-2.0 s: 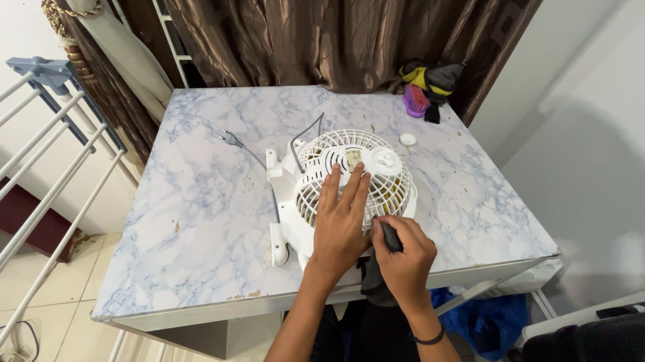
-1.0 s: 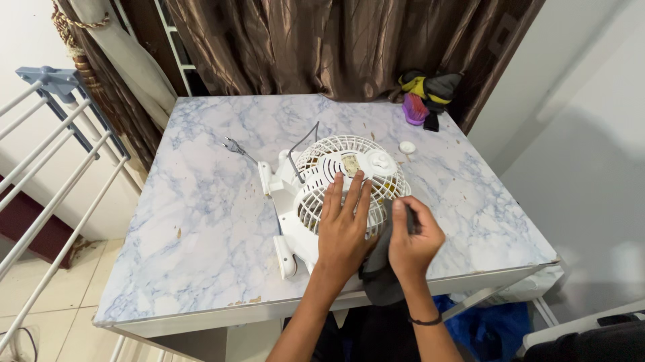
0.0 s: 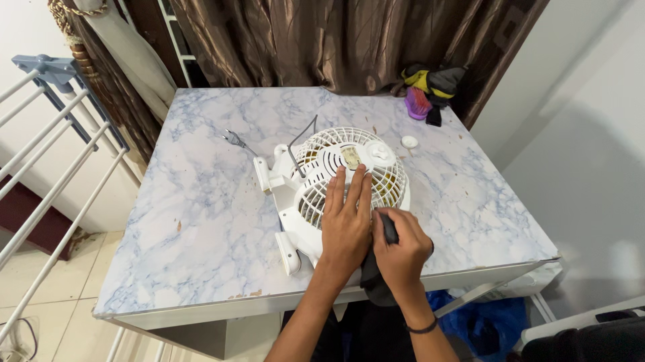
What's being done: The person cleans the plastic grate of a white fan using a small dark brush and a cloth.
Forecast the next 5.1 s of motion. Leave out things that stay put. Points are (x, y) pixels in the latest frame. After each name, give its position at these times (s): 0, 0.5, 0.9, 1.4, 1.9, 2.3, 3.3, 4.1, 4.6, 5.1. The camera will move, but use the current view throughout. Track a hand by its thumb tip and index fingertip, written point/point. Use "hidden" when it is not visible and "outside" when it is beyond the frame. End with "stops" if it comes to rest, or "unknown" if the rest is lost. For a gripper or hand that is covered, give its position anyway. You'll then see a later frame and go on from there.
right hand: (377, 213)/(382, 208) (385, 200)/(388, 196) (384, 214)/(390, 210) (375, 223)/(380, 218) (373, 215)/(379, 211) (373, 203)/(378, 200) (377, 210)/(383, 200) (366, 213)/(372, 205) (366, 206)/(371, 198) (368, 204)/(373, 199)

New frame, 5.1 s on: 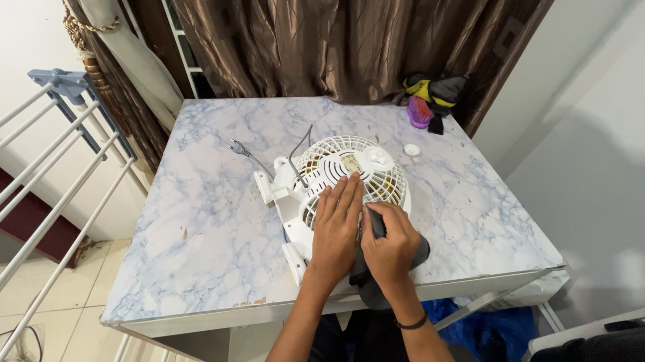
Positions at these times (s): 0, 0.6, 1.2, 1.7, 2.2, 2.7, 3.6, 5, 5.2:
left hand: (357, 215)/(359, 182) (357, 222)/(358, 183) (355, 216)/(358, 182) (354, 222)/(359, 186) (353, 224)/(356, 185) (358, 237)/(362, 189) (358, 219)/(361, 184) (354, 216)/(358, 183) (354, 213)/(358, 182)
right hand: (367, 210)/(371, 205) (368, 226)/(373, 219) (373, 214)/(382, 214) (360, 222)/(367, 217) (359, 223)/(366, 217) (367, 211)/(378, 213) (365, 221)/(369, 209) (360, 211)/(367, 206) (364, 209)/(371, 205)

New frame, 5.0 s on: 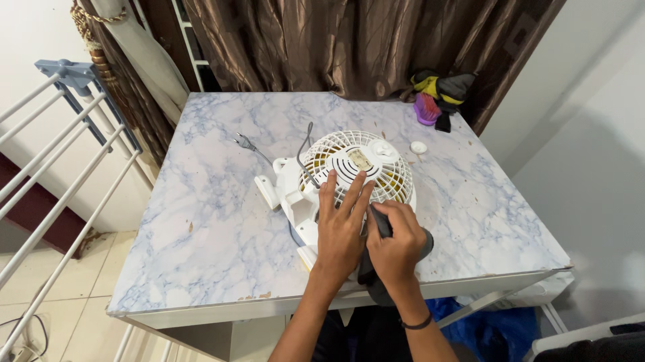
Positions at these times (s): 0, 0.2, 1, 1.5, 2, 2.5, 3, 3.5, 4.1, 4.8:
left hand: (364, 214)/(369, 182) (364, 212)/(369, 180) (359, 225)/(358, 180) (359, 221)/(359, 182) (369, 235)/(360, 184) (362, 215)/(362, 181) (363, 217)/(365, 181) (366, 223)/(358, 186) (360, 214)/(360, 184) (364, 242)/(363, 197)
right hand: (370, 210)/(378, 205) (374, 208)/(381, 203) (368, 212)/(375, 205) (368, 217)/(375, 211) (381, 211)/(387, 208) (370, 224)/(374, 215) (375, 203)/(383, 202) (373, 213)/(380, 209) (371, 205)/(377, 200) (375, 210)/(380, 206)

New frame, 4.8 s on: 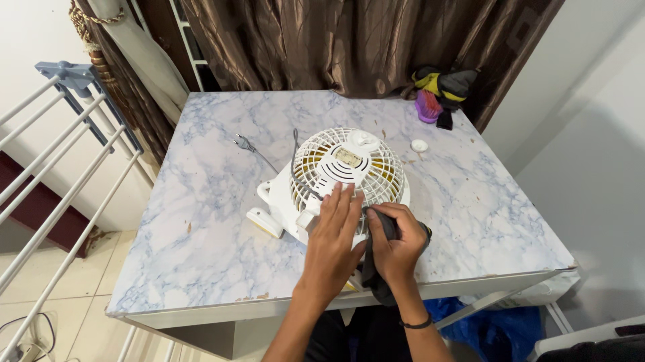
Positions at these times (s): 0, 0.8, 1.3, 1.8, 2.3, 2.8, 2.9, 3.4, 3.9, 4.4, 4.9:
dark gray cloth: (378, 255) (385, 245) (386, 240) (384, 242) (386, 241) (390, 241) (393, 234) stops
left hand: (361, 243)/(358, 198) (336, 224)/(322, 208) (338, 226)/(323, 214) (337, 227)/(323, 214) (337, 229)/(326, 214) (344, 227)/(328, 215) (344, 225)/(330, 212) (346, 223)/(332, 209) stops
right hand: (371, 211)/(376, 207) (361, 209)/(367, 204) (362, 198)/(370, 195) (355, 204)/(361, 199) (353, 198)/(360, 195) (357, 200)/(364, 196) (362, 191)/(368, 189) (353, 200)/(359, 194) (355, 200)/(362, 194) (352, 197)/(359, 192) (350, 201)/(357, 197)

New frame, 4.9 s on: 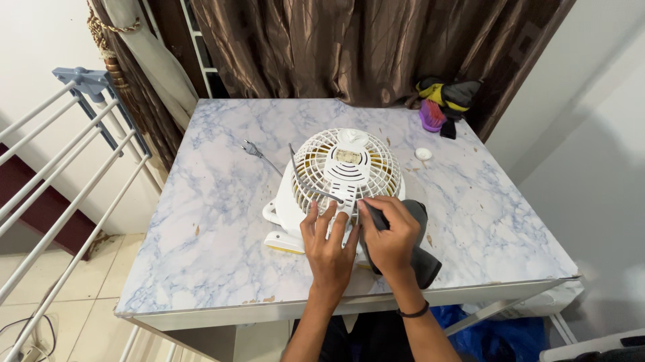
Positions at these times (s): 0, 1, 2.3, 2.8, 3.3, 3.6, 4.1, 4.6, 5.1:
left hand: (355, 227)/(346, 213) (353, 230)/(345, 212) (349, 228)/(346, 211) (344, 231)/(346, 210) (340, 238)/(347, 210) (342, 237)/(347, 211) (346, 240)/(350, 211) (349, 233)/(347, 211) (350, 234)/(349, 211)
right hand: (361, 203)/(368, 200) (359, 197)/(364, 194) (372, 197)/(376, 195) (357, 228)/(366, 220) (349, 232)/(360, 225) (355, 222)/(365, 220) (347, 229)/(362, 223) (376, 238)/(384, 231) (357, 229)/(369, 222)

